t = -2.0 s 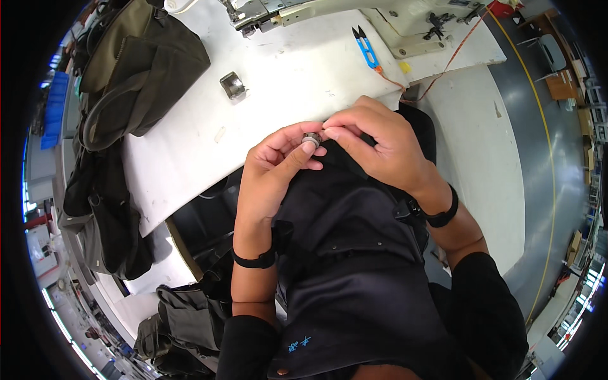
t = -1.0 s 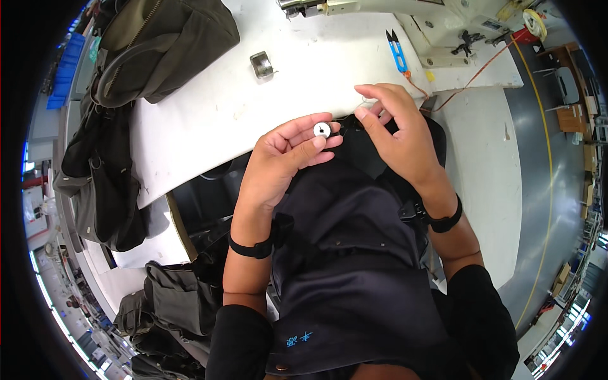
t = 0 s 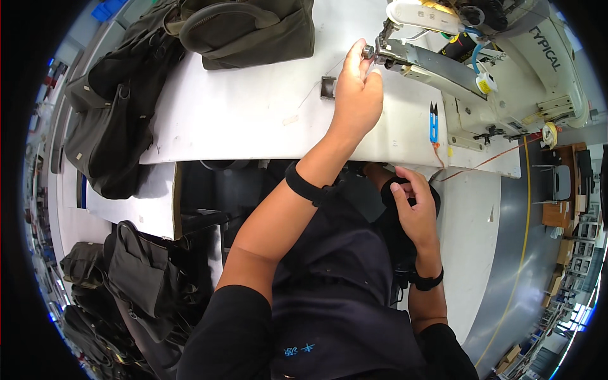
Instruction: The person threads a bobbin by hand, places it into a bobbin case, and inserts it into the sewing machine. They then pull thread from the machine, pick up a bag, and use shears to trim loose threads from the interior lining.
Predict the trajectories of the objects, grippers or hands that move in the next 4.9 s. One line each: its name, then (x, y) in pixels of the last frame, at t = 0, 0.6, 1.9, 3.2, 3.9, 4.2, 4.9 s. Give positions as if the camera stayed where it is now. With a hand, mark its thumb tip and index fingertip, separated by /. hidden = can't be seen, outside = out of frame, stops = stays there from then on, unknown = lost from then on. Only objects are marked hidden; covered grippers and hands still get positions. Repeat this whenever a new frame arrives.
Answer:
small round metal bobbin case with bobbin: (368, 51) (336, 51) hidden hidden hidden hidden hidden
left hand: (381, 72)/(362, 47) (343, 62)/(331, 46) (371, 85)/(371, 51) (356, 57)/(356, 58) (350, 62)/(348, 61) (345, 61)/(344, 60) (328, 19)/(337, 20)
right hand: (395, 187)/(399, 169) (383, 71)/(374, 61) (390, 77)/(383, 72) (567, 101)/(567, 103) (572, 115)/(572, 110) (577, 102)/(576, 99) (579, 81)/(575, 84)

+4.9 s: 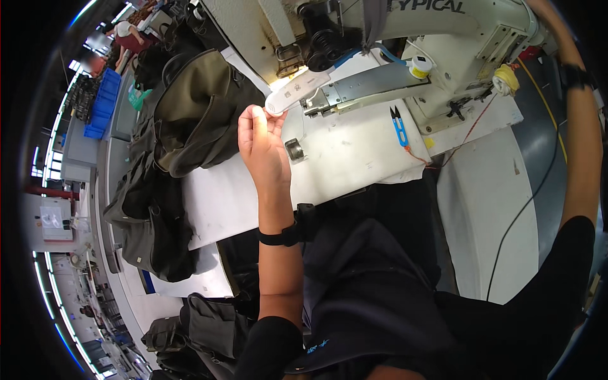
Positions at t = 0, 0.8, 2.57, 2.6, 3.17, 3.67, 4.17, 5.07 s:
curved metal bobbin cover: (295, 149) (295, 149) (295, 149) (295, 149) (295, 149) (293, 147) (303, 106) (302, 107)
thin dark sewing thread: hidden hidden (301, 116) (301, 120) (316, 162) (333, 136) (339, 134) (341, 133)
sewing machine handwheel: (533, 16) (533, 25) (535, 20) (535, 22) (514, 21) (514, 21) (514, 21) hidden
left hand: (254, 111)/(262, 105) (285, 111)/(281, 108) (298, 132)/(299, 139) (296, 136)/(297, 146) (320, 188)/(318, 183) (298, 160)/(288, 138) (307, 121)/(302, 100) (307, 125)/(300, 97)
right hand: outside (539, 25)/(537, 26) (550, 33)/(542, 31) (553, 37)/(545, 33) (318, 125)/(306, 125) (340, 158)/(332, 156) (349, 158)/(341, 156) (355, 156)/(345, 157)

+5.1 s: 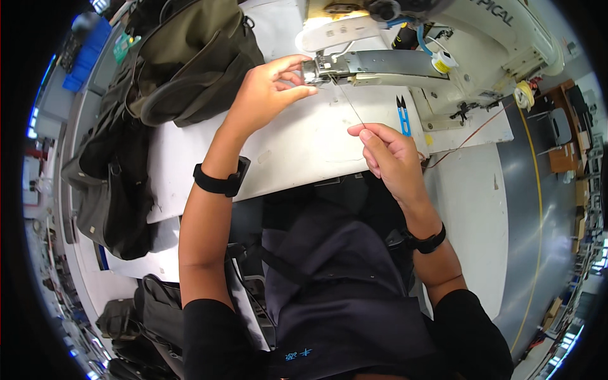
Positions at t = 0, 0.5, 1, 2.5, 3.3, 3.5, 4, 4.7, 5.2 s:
curved metal bobbin cover: (311, 72) (307, 73) (301, 69) (319, 62) (320, 71) stops
thin dark sewing thread: (352, 106) (345, 106) (336, 113) (349, 126) (346, 120) (347, 124) (350, 126) (342, 130) (342, 130)
left hand: (313, 92)/(310, 61) (311, 91)/(302, 60) (280, 48)/(289, 42) (324, 81)/(322, 68) (319, 93)/(320, 72) (295, 56)/(305, 54) (312, 118)/(315, 114) (207, 189)/(178, 165) (122, 117)/(129, 110)
right hand: (364, 134)/(351, 134) (357, 136)/(344, 136) (348, 149)/(335, 151) (368, 175)/(358, 175) (369, 162)/(359, 165) (369, 160)/(359, 164) (370, 184)/(363, 183) (375, 193)/(378, 195) (379, 179)/(380, 170)

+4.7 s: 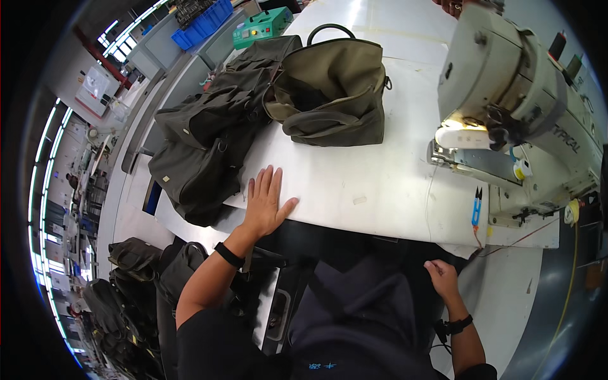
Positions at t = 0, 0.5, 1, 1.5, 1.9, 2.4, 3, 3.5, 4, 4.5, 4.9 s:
olive bag with open zipper and khaki lining: (328, 93) (328, 93) (328, 101) (308, 151) (305, 161) (309, 163) (307, 167) (312, 170) (306, 163) (302, 160) (309, 167)
left hand: (295, 202)/(277, 170) (254, 107)/(255, 103) (278, 89)/(279, 104) (240, 168)/(255, 179) (234, 183)/(250, 188) (235, 182)/(254, 186) (234, 185)/(257, 188) (231, 192)/(249, 183) (229, 182)/(241, 181) (226, 187)/(244, 191) (257, 203)/(264, 253)
right hand: (428, 263)/(430, 266) (436, 252)/(439, 244) (451, 256)/(449, 256) (454, 259)/(451, 259) (448, 252)/(448, 252) (446, 254)/(447, 251) (455, 257)/(456, 259) (455, 261)/(455, 262) (453, 262)/(453, 264) (454, 261)/(456, 262) (456, 256)/(456, 255)

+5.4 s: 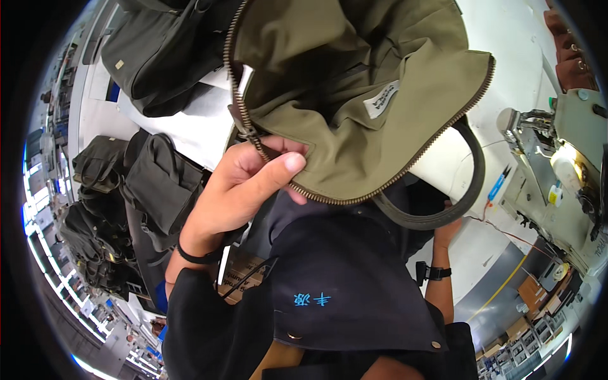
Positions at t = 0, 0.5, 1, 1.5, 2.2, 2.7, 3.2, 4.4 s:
blue thread snips: (498, 185) (498, 185) (498, 185) (498, 185) (498, 185) (498, 185) (498, 185) (502, 200)
olive bag with open zipper and khaki lining: (359, 90) (363, 88) (365, 87) (345, 66) (339, 44) (348, 37) (350, 49) (372, 253)
left hand: (297, 154)/(310, 156) (302, 187)/(302, 167) (315, 200)/(311, 161) (283, 174)/(275, 153) (219, 36)/(238, 26) (240, 22)/(252, 12) (217, 6)/(245, 16) (413, 198)/(397, 205)
right hand: (446, 206)/(447, 203) (449, 203)/(448, 201) (449, 205)/(447, 203) (447, 197)/(445, 196) (446, 204)/(444, 200) (450, 212)/(448, 211) (441, 229)/(440, 226) (504, 204)/(506, 189)

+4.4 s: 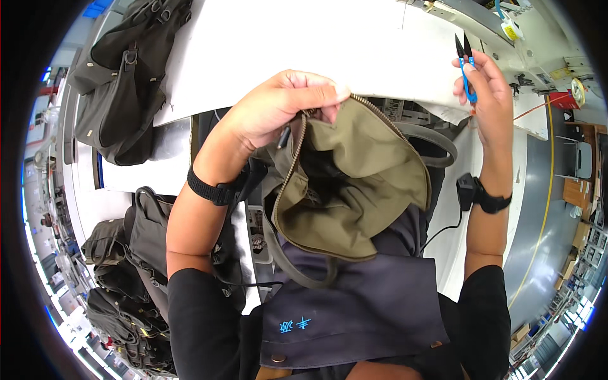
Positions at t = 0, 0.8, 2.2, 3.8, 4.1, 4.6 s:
blue thread snips: (466, 69) (361, 104) (330, 116) (339, 129) (339, 128) (348, 125)
olive bag with open zipper and khaki lining: (347, 180) (320, 163) (314, 162) (318, 167) stops
left hand: (345, 92)/(338, 112) (297, 123)/(300, 103) (294, 103)/(301, 118) (299, 102)/(308, 118) (301, 102)/(310, 117) (307, 106)/(317, 119)
right hand: (469, 68)/(461, 56) (356, 125)/(349, 107) (336, 124)/(329, 102) (345, 136)/(335, 111) (345, 137)/(338, 114) (355, 131)/(335, 111)

